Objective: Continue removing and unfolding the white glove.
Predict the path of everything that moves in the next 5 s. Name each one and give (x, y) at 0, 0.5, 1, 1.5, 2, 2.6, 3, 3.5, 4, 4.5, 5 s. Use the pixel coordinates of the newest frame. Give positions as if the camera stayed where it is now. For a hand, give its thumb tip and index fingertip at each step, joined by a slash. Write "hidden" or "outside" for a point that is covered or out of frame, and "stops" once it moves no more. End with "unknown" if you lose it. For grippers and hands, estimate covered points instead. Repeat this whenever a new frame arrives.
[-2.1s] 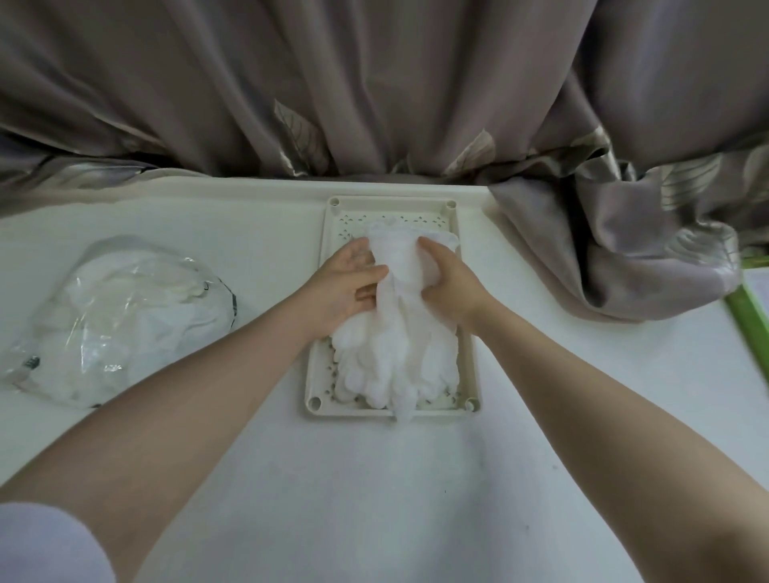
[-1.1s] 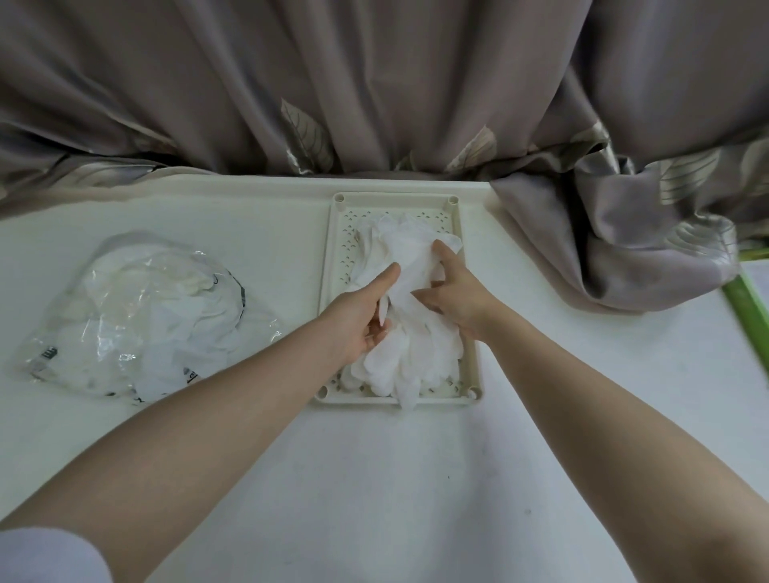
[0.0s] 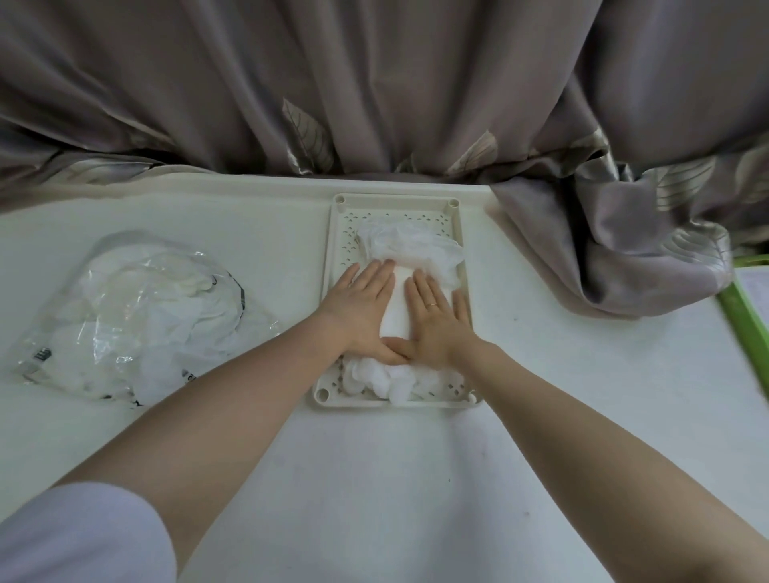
white disposable glove: (400, 303) (380, 301) (380, 301) (380, 301) (380, 301) (380, 301) (380, 301) (380, 301) hidden hidden hidden
white disposable glove: hidden hidden hidden (121, 341) (92, 333) (112, 339) (59, 335) (113, 407) (312, 425) (389, 378) (401, 355)
left hand: (404, 357)/(391, 267) (285, 320)/(284, 300) (130, 344)/(138, 282) (145, 350)/(161, 287) (139, 336)/(138, 319) (92, 319)/(81, 323) (56, 286)/(32, 285) (206, 348)/(218, 332) (325, 308)/(346, 299) (374, 298)/(397, 295) (346, 239)/(347, 246)
right hand: (381, 339)/(412, 277) (344, 291)/(366, 304) (150, 355)/(181, 361) (162, 292)/(161, 310) (127, 335)/(142, 331) (192, 321)/(213, 327) (174, 346)/(184, 327) (193, 363)/(203, 367) (322, 369)/(317, 381) (381, 295)/(382, 296) (422, 271)/(409, 282)

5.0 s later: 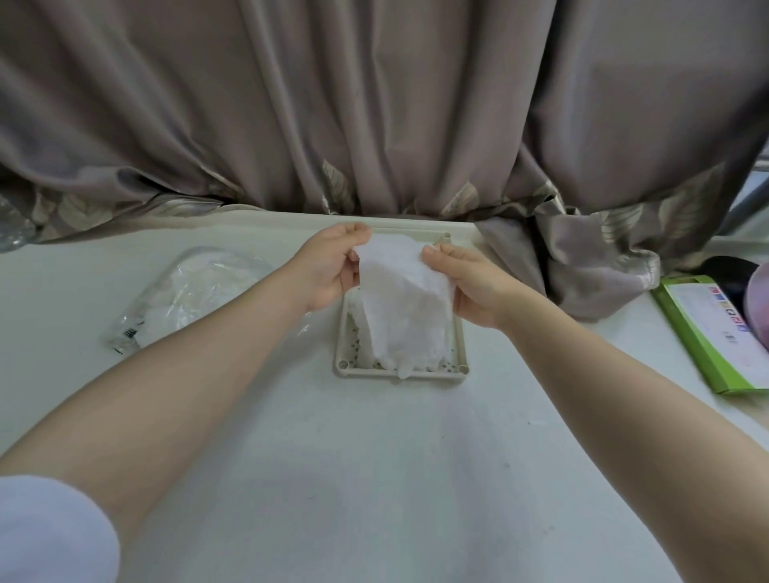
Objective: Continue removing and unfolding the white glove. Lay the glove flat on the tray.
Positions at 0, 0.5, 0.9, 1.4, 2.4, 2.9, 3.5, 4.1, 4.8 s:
white disposable glove: (404, 301) (411, 311) (403, 318) (411, 303) (411, 306) (408, 307) (396, 298) stops
left hand: (370, 232)/(371, 233) (402, 249)/(415, 257) (408, 258)/(423, 260) (392, 273)/(409, 261) (403, 302)/(396, 291) (402, 369)/(397, 303) (211, 305)/(223, 281) (209, 327)/(220, 280) (234, 324)/(233, 306)
right hand: (418, 250)/(410, 260) (408, 254)/(417, 260) (412, 264)/(389, 255) (421, 267)/(409, 267) (427, 286)/(441, 272) (424, 363)/(428, 307) (264, 307)/(258, 315) (229, 303)/(229, 311) (246, 310)/(253, 316)

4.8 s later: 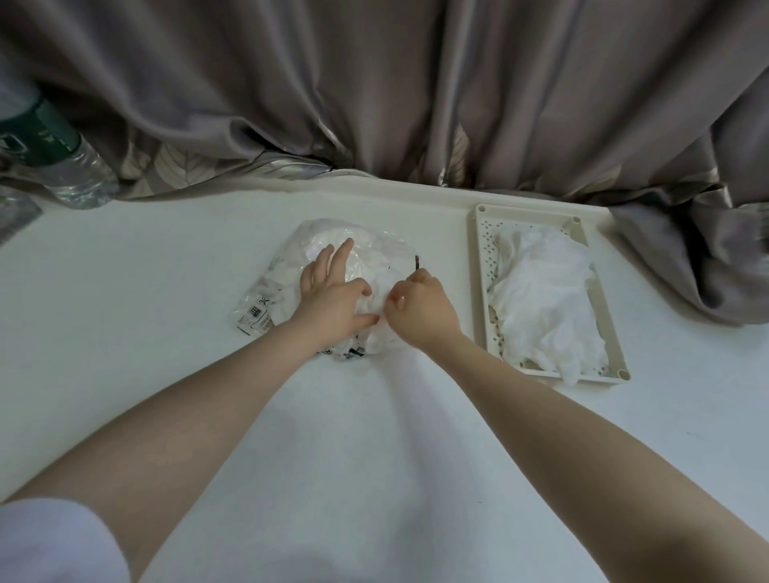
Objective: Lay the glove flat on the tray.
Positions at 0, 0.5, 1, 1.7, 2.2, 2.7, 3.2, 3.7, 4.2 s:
white disposable glove: hidden hidden hidden (435, 276) (496, 307) (609, 337) (489, 338) (390, 335) (387, 303)
left hand: (378, 312)/(369, 290) (377, 313)/(364, 294) (364, 304)/(357, 295) (344, 311)/(341, 313) (462, 273)/(448, 259) (552, 290)/(563, 293) (476, 269)/(480, 276) (336, 237)/(356, 251) (343, 279)/(338, 284)
right hand: (393, 298)/(393, 304) (383, 290)/(383, 300) (371, 322)/(379, 318) (474, 247)/(475, 248) (543, 262)/(548, 273) (671, 305)/(668, 312) (500, 295)/(488, 301) (334, 271)/(344, 262) (390, 254)/(394, 261)

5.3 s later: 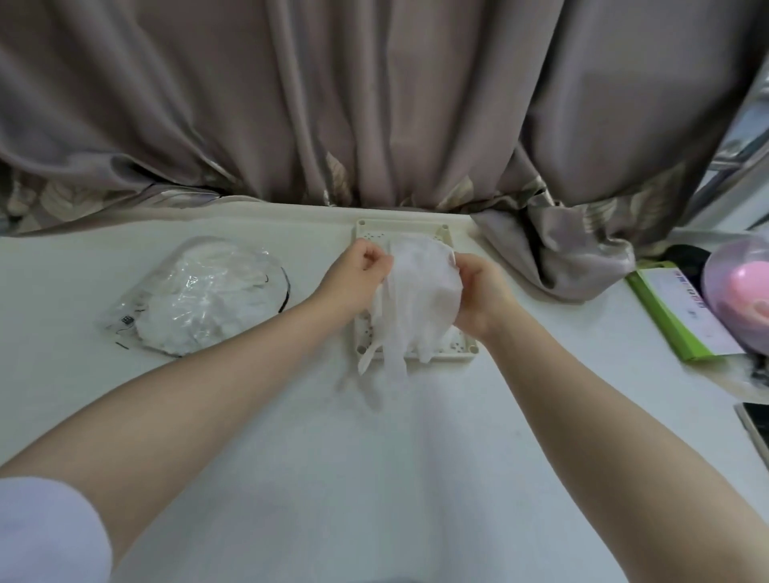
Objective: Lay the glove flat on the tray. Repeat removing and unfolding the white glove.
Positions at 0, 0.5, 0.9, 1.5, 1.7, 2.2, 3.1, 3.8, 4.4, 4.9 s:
white disposable glove: (415, 298) (454, 286) (443, 269) (427, 239) (435, 235) (432, 276) (424, 261) (409, 273) (407, 278) (410, 252)
left hand: (387, 254)/(388, 263) (431, 259)/(442, 258) (402, 240)/(423, 256) (379, 258)/(400, 255) (385, 251)/(412, 249) (408, 269)/(418, 280) (401, 266)/(399, 243) (386, 337)/(379, 262) (395, 333)/(391, 287) (402, 310)/(388, 256)
right hand: (438, 261)/(427, 257) (452, 251)/(449, 237) (437, 248)/(426, 251) (430, 233)/(417, 239) (442, 224)/(439, 237) (431, 252)/(421, 255) (431, 252)/(432, 231) (413, 333)/(426, 263) (402, 335)/(432, 284) (401, 317)/(429, 259)

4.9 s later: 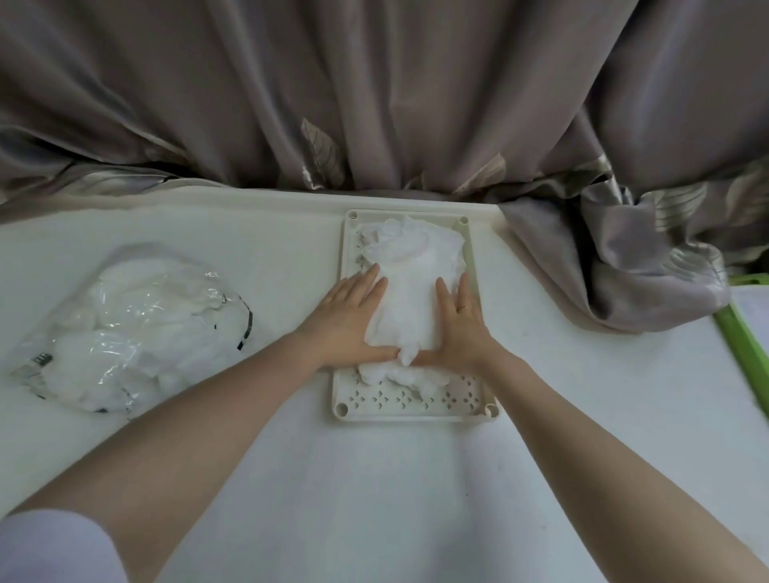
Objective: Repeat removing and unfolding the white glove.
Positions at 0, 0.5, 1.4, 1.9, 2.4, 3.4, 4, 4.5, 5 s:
white disposable glove: (408, 298) (382, 322) (313, 350) (313, 350) hidden hidden hidden hidden hidden
white disposable glove: hidden hidden (125, 394) (165, 403) (317, 441) (441, 379) (419, 313) (417, 311) (413, 315)
left hand: (400, 348)/(384, 270) (367, 373)/(371, 298) (178, 375)/(175, 330) (198, 333)/(210, 330) (367, 315)/(370, 330) (432, 281)/(447, 305) (405, 265)/(409, 266) (397, 278)/(384, 224) (401, 401)/(398, 298)
right hand: (398, 356)/(440, 272) (395, 404)/(412, 297) (222, 368)/(212, 382) (300, 356)/(282, 358) (380, 381)/(364, 326) (453, 286)/(442, 283) (434, 242)/(431, 253) (435, 256)/(458, 226) (394, 393)/(425, 306)

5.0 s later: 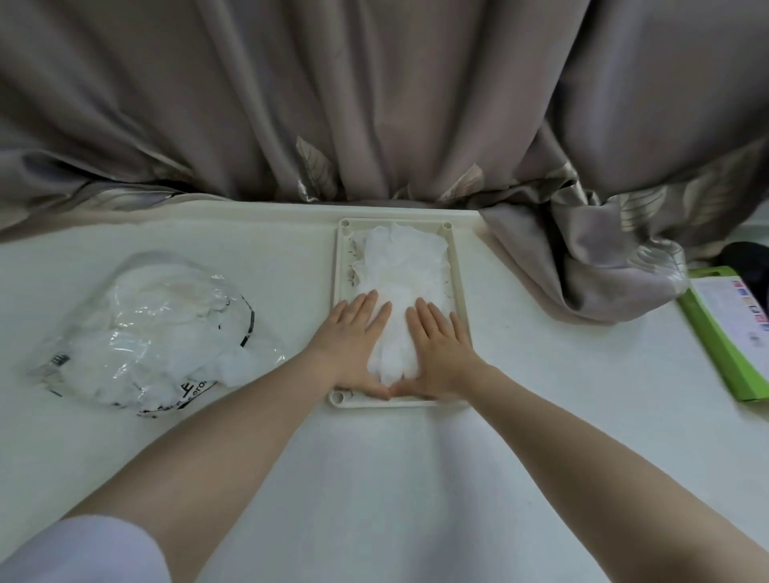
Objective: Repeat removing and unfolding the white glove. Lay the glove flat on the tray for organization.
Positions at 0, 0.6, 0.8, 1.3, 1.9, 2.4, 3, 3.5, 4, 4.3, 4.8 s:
white disposable glove: (399, 307) (354, 314) (354, 314) (354, 314) (354, 314) (354, 314) (354, 314) hidden hidden hidden hidden
white disposable glove: hidden hidden hidden (219, 355) (218, 306) (299, 325) (392, 342) (464, 379) (415, 322) (411, 294) (401, 306)
left hand: (393, 391)/(388, 296) (180, 335)/(199, 326) (193, 352)/(207, 326) (201, 360)/(208, 355) (176, 331)/(188, 265) (271, 310)/(274, 324) (326, 310)/(334, 336) (449, 343)/(462, 341) (388, 294)/(409, 285) (380, 248)/(395, 233) (392, 279)/(394, 251)
right hand: (386, 384)/(413, 304) (229, 355)/(238, 346) (220, 381)/(251, 346) (234, 343)/(230, 347) (237, 266)/(230, 266) (323, 271)/(308, 282) (442, 320)/(446, 322) (440, 300)/(466, 319) (429, 281)/(417, 271) (432, 239)/(433, 236) (415, 272)/(421, 251)

